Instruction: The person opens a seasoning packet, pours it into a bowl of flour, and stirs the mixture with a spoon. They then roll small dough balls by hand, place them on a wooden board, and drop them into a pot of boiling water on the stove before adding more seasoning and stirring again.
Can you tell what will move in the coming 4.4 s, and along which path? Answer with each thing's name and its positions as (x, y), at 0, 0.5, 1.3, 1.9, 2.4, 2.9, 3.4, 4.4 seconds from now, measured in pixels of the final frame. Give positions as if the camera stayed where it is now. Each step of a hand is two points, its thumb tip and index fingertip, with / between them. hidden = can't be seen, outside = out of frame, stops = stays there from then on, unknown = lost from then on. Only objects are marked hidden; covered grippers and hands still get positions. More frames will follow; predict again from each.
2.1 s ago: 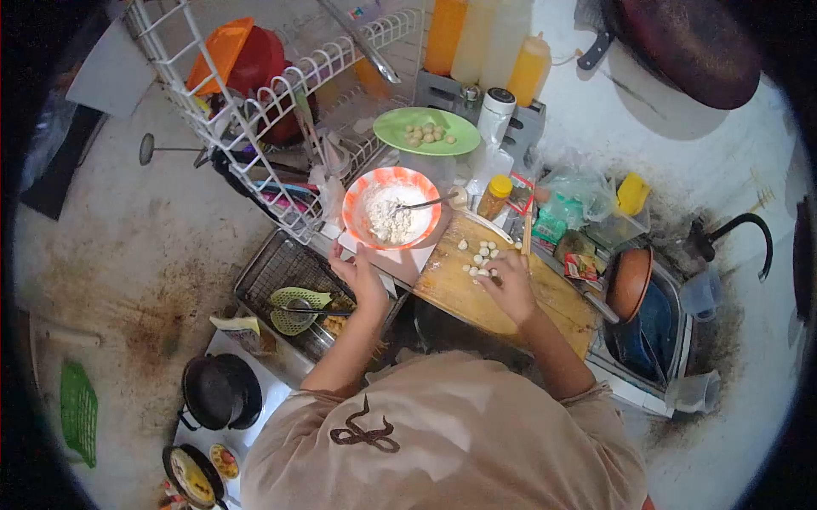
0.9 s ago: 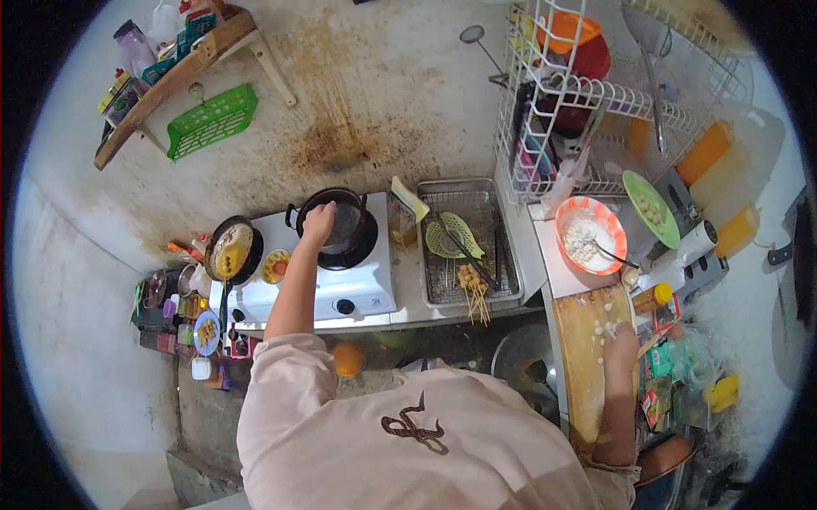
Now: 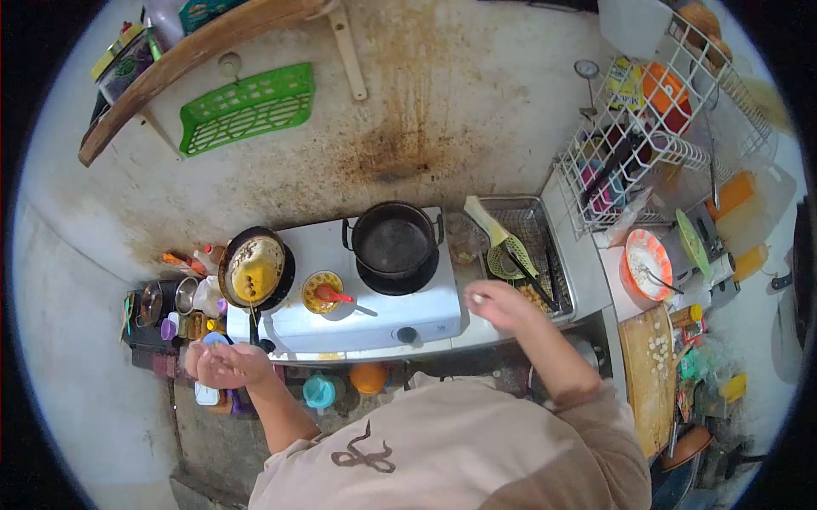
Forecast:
handful of dough balls: (658, 346) (658, 346) (658, 346) (655, 343) (623, 347) (630, 345) (639, 345) (606, 348)
left hand: (216, 346)/(208, 351) (319, 372)/(325, 362) (659, 364)/(665, 356) (663, 372)/(668, 366) (644, 337)/(650, 340) (651, 337)/(658, 339) (658, 336)/(665, 341) (629, 341)/(636, 342)
right hand: (473, 287)/(469, 289) (575, 253)/(567, 254) (663, 369)/(669, 367) (683, 356)/(678, 357) (663, 346)/(668, 342) (672, 344)/(675, 342) (676, 346)/(673, 340) (685, 344)/(684, 339)

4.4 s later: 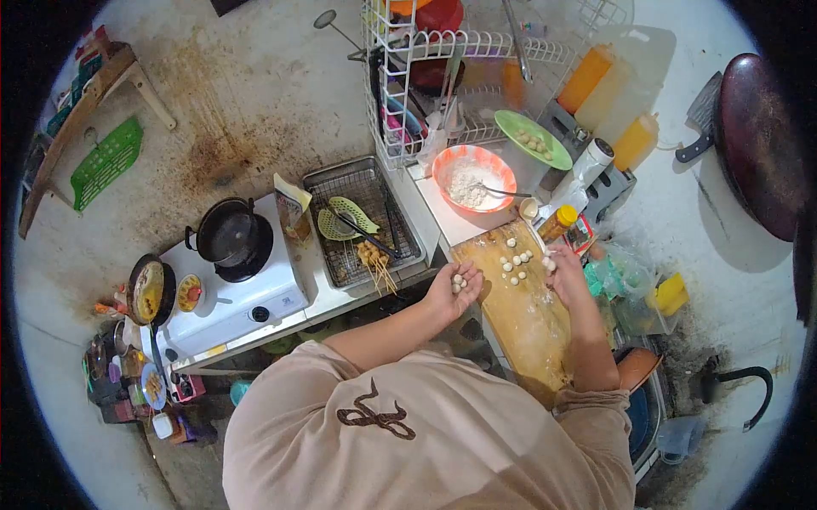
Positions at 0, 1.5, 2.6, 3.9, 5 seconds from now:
cooking oil pouch: (294, 207) (294, 207) (283, 211) (235, 253) (236, 251)
handful of dough balls: (458, 283) (216, 304) (238, 235) stops
left hand: (458, 266)/(469, 265) (183, 300)/(187, 291) (140, 399)/(142, 379) (243, 288)/(252, 270) (235, 280)/(256, 268)
right hand: (552, 253)/(549, 249) (243, 199)/(245, 188) (299, 192)/(297, 192) (223, 220)/(218, 216) (220, 210)/(220, 207)

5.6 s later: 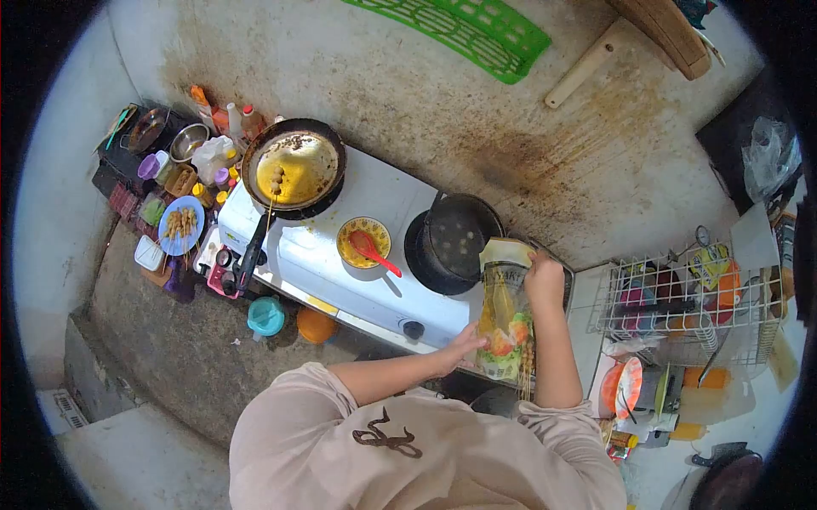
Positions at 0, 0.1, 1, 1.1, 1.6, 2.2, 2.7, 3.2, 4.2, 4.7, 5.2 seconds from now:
cooking oil pouch: (504, 310) (505, 310) (508, 302) (509, 302) (508, 298) (533, 311) (535, 295) (522, 286) (526, 295) stops
left hand: (485, 338)/(482, 322) (484, 337)/(482, 322) (488, 327)/(487, 313) (489, 326)/(487, 313) (491, 323)/(489, 309) (480, 323)/(473, 319) (465, 366)/(467, 356) (461, 371)/(463, 361) (592, 461)/(604, 455) (599, 452)/(606, 449) (599, 451)/(605, 445)
right hand: (533, 258)/(534, 261) (533, 257)/(534, 260) (534, 248)/(533, 248) (534, 249)/(533, 247) (538, 249)/(536, 246) (580, 309)/(580, 299) (567, 298)/(568, 292) (542, 303)/(542, 299) (595, 461)/(602, 458) (603, 461)/(603, 458) (621, 468)/(617, 469)

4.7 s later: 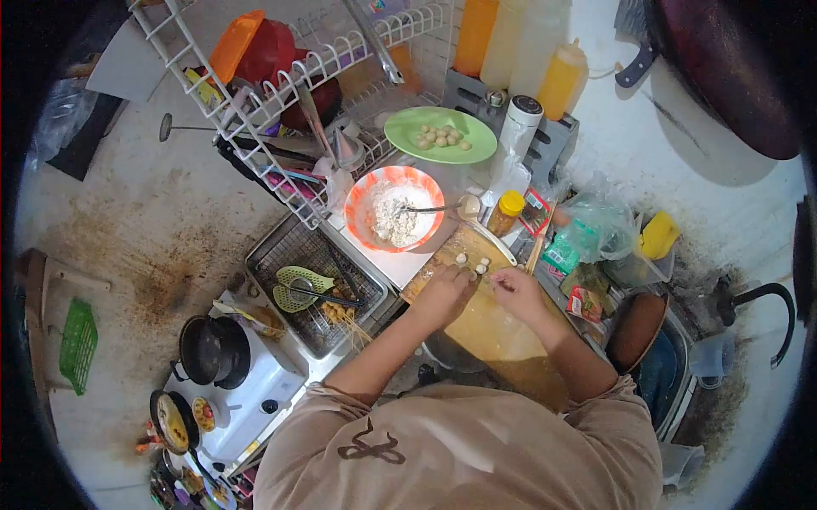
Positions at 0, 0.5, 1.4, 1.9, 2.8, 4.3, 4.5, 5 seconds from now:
handful of dough balls: (472, 264) (468, 271) (452, 274) (469, 270) (458, 259) (209, 352) stops
left hand: (469, 291)/(471, 277) (466, 291)/(464, 276) (452, 262)/(460, 264) (486, 286)/(472, 255) (469, 275)/(461, 264) (130, 372)/(125, 367) (119, 435)/(112, 432) (227, 456)/(231, 462)
right hand: (496, 284)/(495, 279) (541, 246)/(540, 255) (526, 258)/(529, 259) (510, 253)/(508, 261) (478, 277)/(486, 264) (177, 343)/(184, 341) (162, 334)/(165, 320) (353, 295)/(342, 286)

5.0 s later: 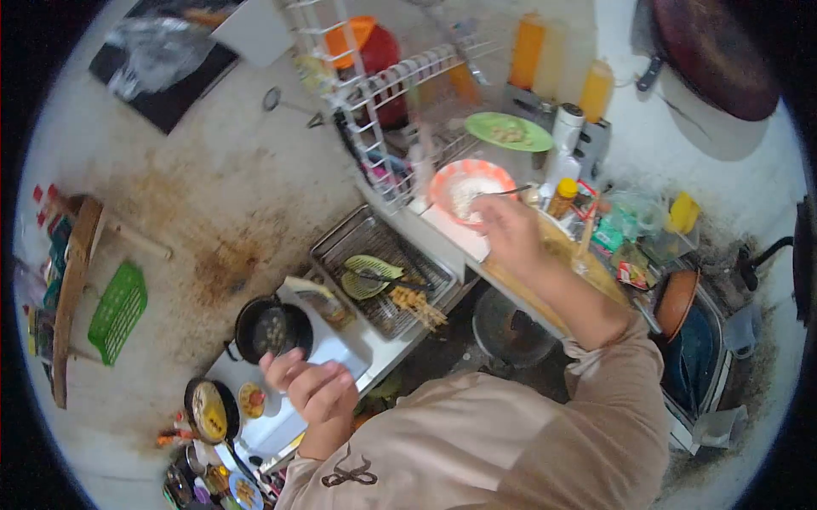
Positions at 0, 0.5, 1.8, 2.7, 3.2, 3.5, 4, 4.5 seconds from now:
orange-rimmed bowl of flour: (471, 193) (471, 193) (471, 193) (471, 193) (475, 192) (456, 204) (435, 224) (447, 219)
cream plastic ladle: hidden (542, 211) (547, 249) stops
pink and white seasoning packet: hidden hidden (532, 194) (582, 231) (601, 241) hidden hidden hidden
left hand: (347, 374)/(351, 381) (531, 298)/(529, 291) (466, 258)/(468, 252) (487, 242)/(481, 227) (460, 212)/(458, 201) (439, 228)/(431, 206) (411, 249)/(404, 231) (424, 241)/(415, 221)
right hand: (482, 220)/(475, 211) (565, 227)/(569, 226) (540, 208)/(539, 204) (594, 251)/(594, 249) (534, 214)/(533, 213) (517, 209)/(521, 200) (514, 199)/(517, 201) (517, 200)/(517, 199)

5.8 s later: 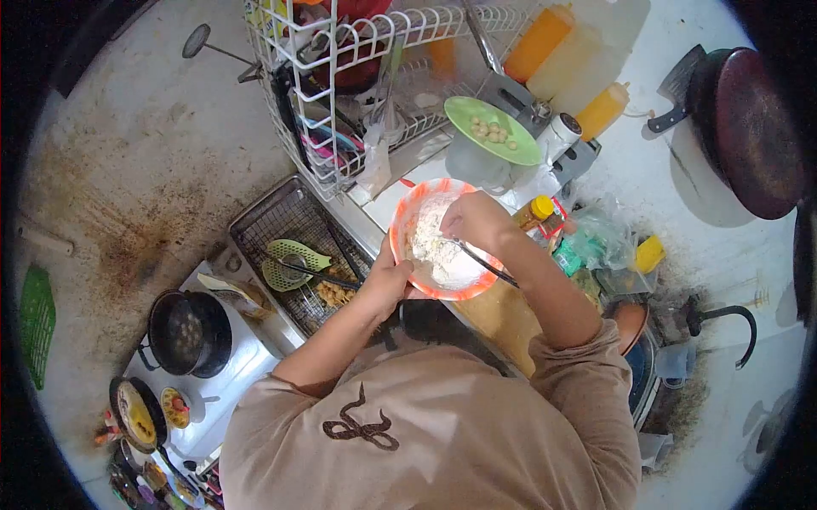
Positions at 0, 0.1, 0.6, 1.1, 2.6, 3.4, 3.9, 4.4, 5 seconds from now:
orange-rimmed bowl of flour: (446, 240) (446, 240) (442, 232) (432, 210) (439, 212) stops
pink and white seasoning packet: hidden hidden hidden hidden (450, 183) (456, 196) (469, 210) stops
left hand: (413, 265)/(406, 224) (414, 265)/(408, 223) (410, 257)/(405, 220) (403, 239)/(396, 205) (441, 169)/(449, 177) (441, 192)/(434, 191) (446, 197)/(439, 193) stops
right hand: (452, 232)/(447, 230) (454, 232)/(449, 230) (453, 223)/(464, 224) (545, 238)/(545, 222) (466, 200)/(482, 184) (475, 203)/(474, 195) (482, 214)/(482, 206) (480, 211)/(481, 208) (476, 216)/(479, 212)

